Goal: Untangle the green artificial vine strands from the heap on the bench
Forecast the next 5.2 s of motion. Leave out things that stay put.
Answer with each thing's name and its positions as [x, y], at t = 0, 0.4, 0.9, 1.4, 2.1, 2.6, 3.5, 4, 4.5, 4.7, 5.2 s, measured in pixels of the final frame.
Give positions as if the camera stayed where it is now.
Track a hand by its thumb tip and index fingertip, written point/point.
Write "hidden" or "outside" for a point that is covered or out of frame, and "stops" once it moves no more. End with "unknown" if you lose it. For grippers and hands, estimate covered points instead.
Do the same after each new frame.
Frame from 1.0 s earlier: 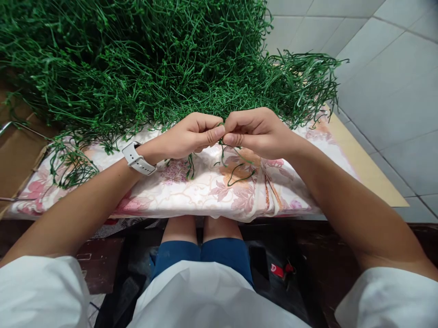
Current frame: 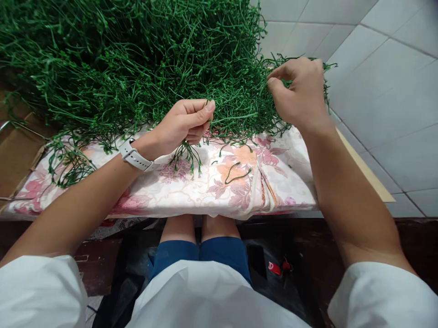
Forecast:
green artificial vine sprig bunch: [188, 153] [189, 156] [192, 158] [190, 159] [196, 144] [203, 140] [195, 144] [199, 143] [203, 142] [201, 141] [199, 144]
left hand: [216, 105]/[199, 121] [234, 116]/[201, 131] [240, 131]/[205, 143] [241, 141]/[202, 147] [211, 78]/[216, 113] [205, 92]/[216, 106] [217, 119]/[211, 131] [220, 116]/[208, 129] [220, 113]/[208, 124] [221, 112]/[213, 122] [211, 116]/[209, 126]
right hand: [264, 79]/[267, 85] [247, 91]/[240, 103] [210, 146]/[217, 147] [223, 153]/[247, 153] [219, 116]/[226, 125] [210, 130]/[216, 136] [230, 111]/[243, 122] [233, 103]/[248, 114] [231, 94]/[249, 105] [235, 88]/[251, 99] [277, 70]/[277, 75]

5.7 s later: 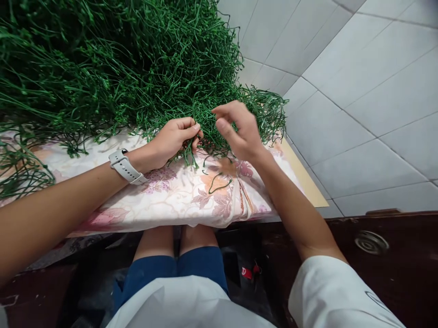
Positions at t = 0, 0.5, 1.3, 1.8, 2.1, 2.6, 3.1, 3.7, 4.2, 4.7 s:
green artificial vine sprig bunch: [188, 152] [186, 162] [183, 158] [190, 147] [195, 152] [200, 147] [198, 146] [197, 150] [201, 153] [197, 154]
left hand: [202, 127]/[198, 137] [220, 148]/[194, 153] [214, 139]/[202, 149] [210, 118]/[210, 126] [212, 121]/[209, 129] [212, 116]/[202, 126] [213, 114]/[196, 129] [215, 142]/[203, 133] [221, 146]/[205, 140] [232, 158]/[204, 150]
right hand: [218, 124]/[211, 118] [196, 145]/[206, 156] [255, 89]/[231, 115] [210, 121]/[206, 127] [193, 144]/[199, 142] [202, 138]/[208, 142] [202, 136]/[210, 140] [201, 142]/[209, 138] [201, 132]/[206, 149] [192, 172]/[224, 160]

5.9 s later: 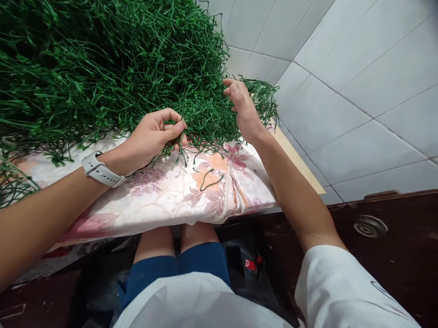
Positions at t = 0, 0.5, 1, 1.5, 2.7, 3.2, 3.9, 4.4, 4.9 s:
green artificial vine sprig bunch: [174, 149] [178, 139] [179, 141] [179, 145] [168, 162] [165, 147] [179, 142] [181, 139] [181, 139]
left hand: [187, 127]/[181, 128] [189, 124]/[178, 124] [195, 122]/[181, 124] [192, 126]/[181, 125] [201, 163]/[183, 160] [193, 131]/[182, 132] [192, 125]/[183, 124] [194, 123]/[186, 126] [189, 126]/[185, 128]
right hand: [228, 94]/[219, 94] [187, 129]/[187, 128] [185, 136]/[193, 137] [185, 138]/[194, 142] [186, 179]/[207, 177] [213, 100]/[223, 121] [180, 146]/[190, 142] [176, 158]/[184, 152] [177, 148]/[187, 144]

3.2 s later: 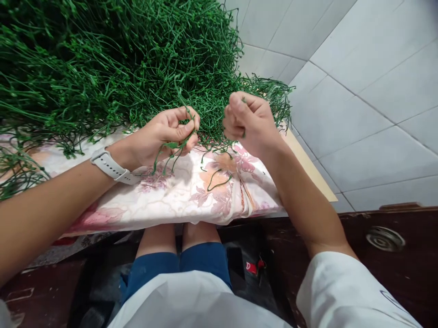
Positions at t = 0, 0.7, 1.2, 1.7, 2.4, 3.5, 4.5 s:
green artificial vine sprig bunch: [177, 144] [189, 140] [191, 137] [192, 137] [191, 133] [197, 179] [190, 139]
left hand: [206, 129]/[193, 129] [203, 123]/[194, 122] [206, 121]/[197, 124] [200, 123]/[196, 126] [204, 119]/[192, 122] [224, 191]/[195, 185] [210, 124]/[197, 125]
right hand: [230, 98]/[237, 120] [190, 144]/[199, 140] [186, 156]/[193, 151] [188, 146]/[197, 142] [192, 137]/[199, 139] [219, 192]/[216, 187] [194, 146]/[204, 139]

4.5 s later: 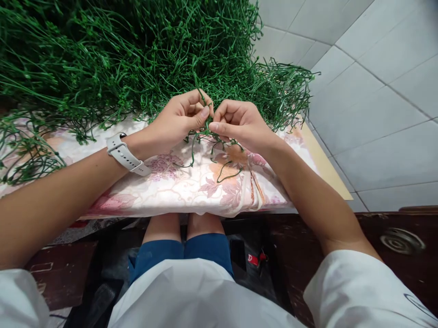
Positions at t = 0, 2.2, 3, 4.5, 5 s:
green artificial vine sprig bunch: [203, 128] [196, 114] [194, 119] outside [382, 23]
left hand: [225, 111]/[211, 112] [212, 91]/[211, 89] [202, 86]/[201, 83] [221, 123]/[213, 101] [222, 123]/[213, 104]
right hand: [207, 134]/[217, 128] [225, 99]/[219, 109] [203, 126]/[204, 130] [415, 28]/[382, 50] [379, 24]/[357, 63]

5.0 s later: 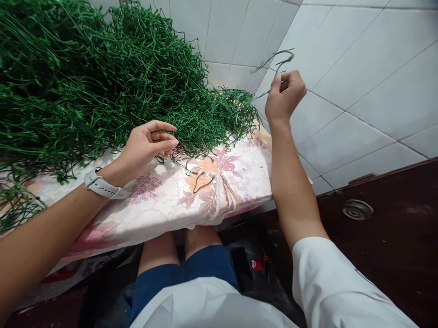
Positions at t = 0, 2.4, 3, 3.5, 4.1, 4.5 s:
small tangle of green vine strands: [16, 205] [16, 205] [31, 227] [113, 172] [157, 154] [156, 154]
left hand: [184, 146]/[176, 133] [173, 158]/[182, 156] [32, 226]/[51, 219] [127, 162]/[117, 161] [166, 149]/[161, 148] [174, 156]/[163, 144]
right hand: [276, 65]/[276, 87] [200, 125]/[203, 130] [182, 149]/[184, 152] [183, 141]/[187, 149] [167, 156]/[168, 150] [169, 150]/[173, 155]

